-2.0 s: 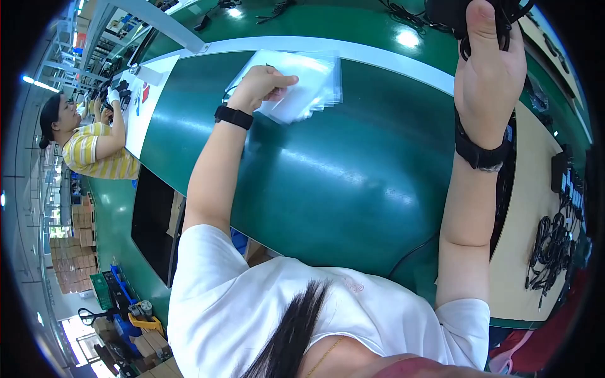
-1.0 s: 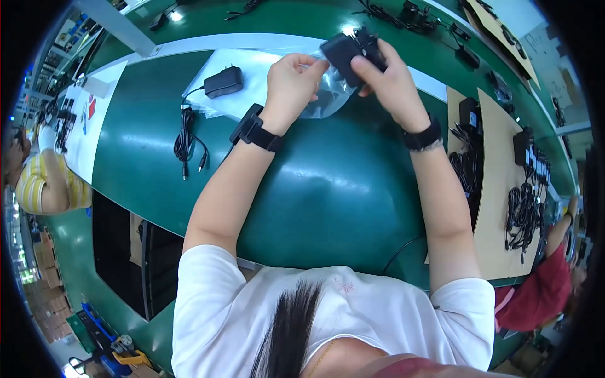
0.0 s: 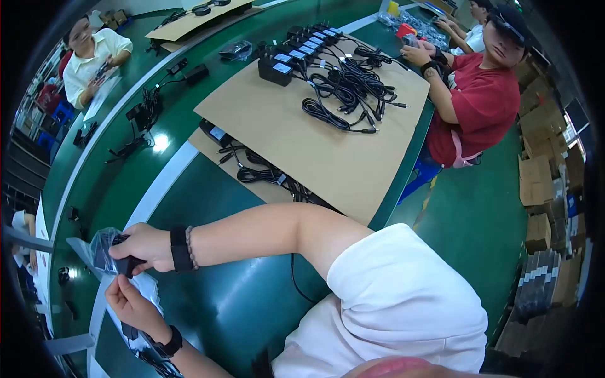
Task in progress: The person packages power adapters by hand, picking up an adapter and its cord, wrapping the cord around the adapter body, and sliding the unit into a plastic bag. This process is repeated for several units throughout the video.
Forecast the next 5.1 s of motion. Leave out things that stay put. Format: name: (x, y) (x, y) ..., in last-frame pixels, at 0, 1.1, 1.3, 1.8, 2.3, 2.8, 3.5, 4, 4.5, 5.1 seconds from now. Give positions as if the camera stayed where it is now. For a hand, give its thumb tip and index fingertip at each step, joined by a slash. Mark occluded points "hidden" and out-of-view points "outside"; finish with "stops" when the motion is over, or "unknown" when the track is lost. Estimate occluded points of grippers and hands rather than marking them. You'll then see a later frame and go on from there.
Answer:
black power adapter with cord: (119, 253) (80, 270) (82, 269) (98, 290) (100, 292) (102, 297) (101, 303) (97, 303) (100, 295) (99, 305)
clear plastic bag: (102, 251) (83, 266) (83, 266) (105, 279) (107, 280) (111, 280) (106, 282) (96, 287) (98, 270) (94, 280)
left hand: (120, 277)/(122, 279) (132, 281)/(125, 276) (100, 288)/(89, 284) (78, 298)/(86, 280) (95, 305)/(100, 287) (99, 304)/(102, 287) (96, 308)/(97, 293) (90, 299)/(92, 288) (101, 287)/(89, 280) (101, 295)/(90, 288)
right hand: (111, 249)/(114, 252) (97, 289)/(77, 259) (98, 287)/(82, 256) (113, 303)/(94, 279) (116, 300)/(97, 278) (117, 301)/(115, 285) (118, 301)/(107, 290) (101, 274)/(101, 262) (107, 231)/(103, 243) (107, 291)/(87, 262)

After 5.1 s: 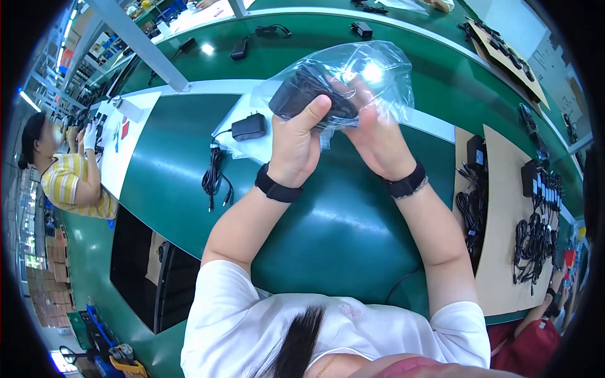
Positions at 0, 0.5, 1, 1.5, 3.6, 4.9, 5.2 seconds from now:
black power adapter with cord: (307, 96) (341, 119) (349, 120) (344, 123) hidden (448, 94) (448, 94)
clear plastic bag: (340, 85) (357, 100) (357, 97) (349, 103) hidden (448, 91) (448, 91)
black power adapter with cord: (362, 30) (362, 30) (362, 30) (362, 30) (342, 81) (313, 108) (314, 108)
left hand: (327, 98)/(316, 78) (350, 104)/(349, 103) (331, 89)/(345, 101) (320, 98)/(329, 107) (308, 80)/(343, 98) (313, 111)/(319, 69) (323, 106)/(319, 69)
right hand: (360, 112)/(346, 69) (361, 103)/(361, 100) (374, 94)/(367, 95) (367, 86)/(344, 97) outside (365, 96)/(355, 81) (357, 103)/(351, 84)

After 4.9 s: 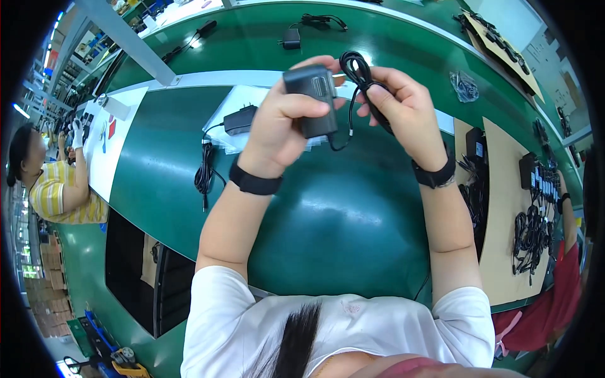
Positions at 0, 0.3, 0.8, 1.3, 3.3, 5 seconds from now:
black power adapter with cord: (314, 99) (315, 98) (308, 101) (311, 102) (337, 79) (459, 53)
left hand: (320, 104)/(324, 57) (332, 98)/(325, 58) (324, 94)/(316, 56) (333, 109)/(330, 68) (345, 102)/(317, 54) (269, 86)/(261, 98)
right hand: (373, 88)/(362, 72) (364, 94)/(357, 74) (347, 113)/(342, 69) (354, 107)/(339, 71) (392, 89)/(379, 74) (464, 56)/(462, 39)

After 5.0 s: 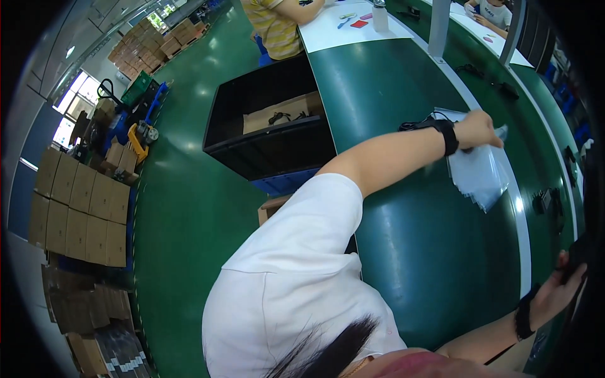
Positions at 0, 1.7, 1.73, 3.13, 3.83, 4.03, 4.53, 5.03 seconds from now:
black power adapter with cord: (577, 260) (516, 201) (516, 201) (545, 194) (534, 187) (529, 190) (523, 198) (520, 192)
clear plastic bag: (492, 140) (510, 184) (510, 184) (548, 180) (532, 195) (527, 199) (525, 207) (520, 200)
left hand: (498, 145)/(487, 144) (513, 173)/(509, 179) (513, 173)/(509, 179) (524, 241)/(532, 231) (529, 195)/(529, 196) (523, 201)/(525, 200) (514, 206)/(523, 201) (508, 199)/(514, 196)

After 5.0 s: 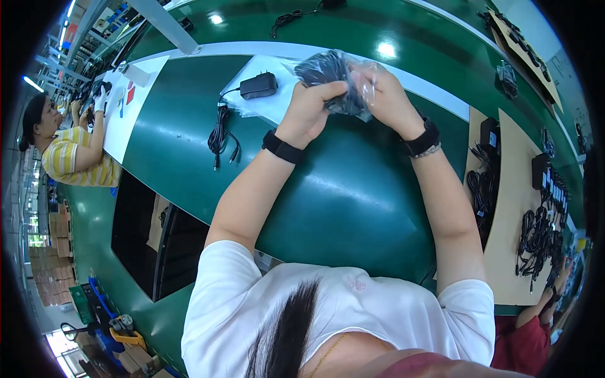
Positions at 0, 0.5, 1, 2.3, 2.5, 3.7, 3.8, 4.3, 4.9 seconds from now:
black power adapter with cord: (326, 77) (309, 67) (330, 71) (346, 84) (354, 77) (495, 85) stops
clear plastic bag: (336, 83) (328, 57) (348, 58) (352, 80) (356, 75) (495, 84) stops
black power adapter with cord: (332, 3) (332, 3) (332, 3) (332, 3) (332, 3) (354, 10) (336, 10) (216, 61) (319, 60)
left hand: (341, 83)/(344, 73) (316, 68)/(318, 58) (343, 76)/(336, 58) (326, 62)/(335, 72) (323, 61)/(325, 67) (285, 30)/(294, 30) (277, 34)/(306, 45) (219, 33)/(259, 28) (350, 71)/(342, 47)
right hand: (350, 78)/(349, 67) (376, 57)/(368, 59) (372, 58)/(348, 53) (361, 69)/(350, 72) (375, 57)/(358, 47) (349, 1)/(359, 3) outside (408, 89)/(385, 43) (360, 63)/(355, 44)

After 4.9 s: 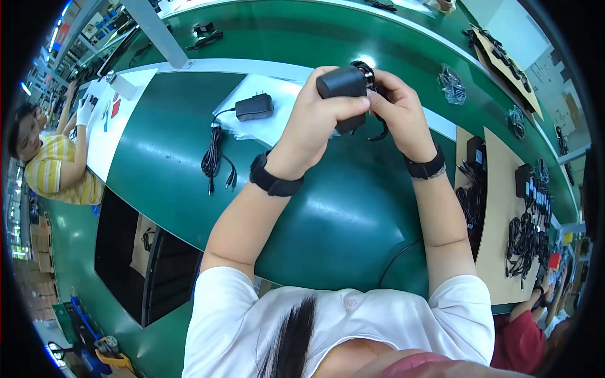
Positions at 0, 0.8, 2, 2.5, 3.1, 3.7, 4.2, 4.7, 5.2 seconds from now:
black power adapter with cord: (345, 93) (340, 92) (336, 107) (307, 94) (372, 97) (392, 82) (410, 81) (423, 80) (432, 80)
left hand: (361, 100)/(351, 75) (357, 96)/(344, 74) (335, 96)/(321, 82) (293, 76)/(304, 71) (344, 94)/(344, 79) (343, 96)/(336, 74) (290, 121)/(272, 126) (294, 104)/(281, 110) (342, 116)/(328, 123)
right hand: (366, 92)/(361, 71) (361, 111)/(357, 69) (359, 90)/(347, 76) (342, 95)/(374, 45) (339, 124)/(361, 65) (391, 87)/(401, 48) (496, 60)/(480, 55) unknown

